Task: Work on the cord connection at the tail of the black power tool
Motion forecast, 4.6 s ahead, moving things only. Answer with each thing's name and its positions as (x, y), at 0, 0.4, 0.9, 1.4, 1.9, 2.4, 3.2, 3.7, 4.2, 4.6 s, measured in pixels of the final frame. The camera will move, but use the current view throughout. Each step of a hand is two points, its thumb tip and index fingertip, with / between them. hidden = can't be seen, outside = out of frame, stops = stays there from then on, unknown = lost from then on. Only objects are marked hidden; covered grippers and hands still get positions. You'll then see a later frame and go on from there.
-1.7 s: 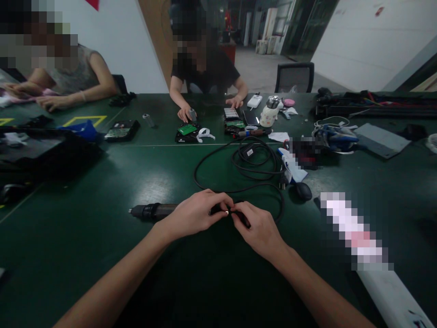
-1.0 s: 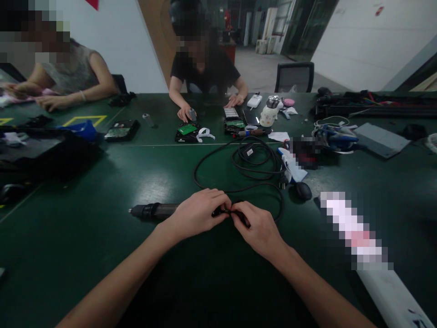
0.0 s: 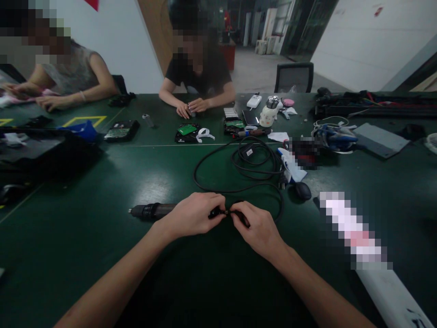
black electric screwdriver: (175, 212) (176, 212) (176, 212) (176, 212) (176, 213) (176, 213) (176, 213) (176, 212) (176, 214) (155, 217)
black power cord: (241, 218) (241, 218) (242, 218) (242, 218) (242, 218) (242, 218) (241, 218) (242, 218) (243, 218) (227, 216)
left hand: (223, 215)/(222, 213) (222, 216)/(223, 214) (223, 216)/(222, 214) (223, 216)/(223, 214) (224, 217)/(226, 211) (224, 216)/(224, 211) (224, 216)/(225, 210) (224, 216)/(225, 211) (227, 217)/(224, 214) (201, 216)/(205, 210)
right hand: (235, 215)/(231, 212) (235, 215)/(230, 212) (235, 215)/(230, 212) (236, 215)/(230, 212) (235, 215)/(230, 212) (235, 215)/(230, 212) (235, 215)/(230, 212) (235, 215)/(230, 212) (234, 213)/(229, 214) (227, 223)/(223, 206)

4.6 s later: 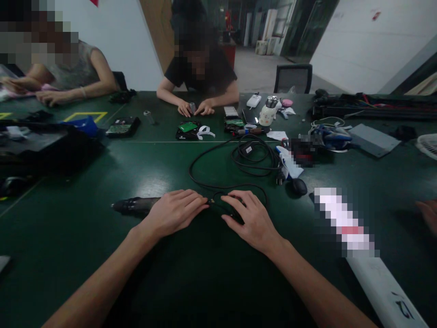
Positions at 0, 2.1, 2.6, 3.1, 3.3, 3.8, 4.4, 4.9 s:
black electric screwdriver: (158, 207) (102, 204) (113, 205) (130, 209) (153, 214) (183, 212) stops
black power cord: (227, 209) (190, 225) (202, 233) (226, 232) (232, 220) (260, 210) (251, 205) (251, 206)
left hand: (202, 207)/(206, 202) (164, 208)/(166, 203) (128, 220)/(148, 201) (147, 218)/(163, 202) (182, 226)/(190, 204) (226, 217)/(225, 204) (230, 207)/(232, 199) (228, 212)/(230, 204)

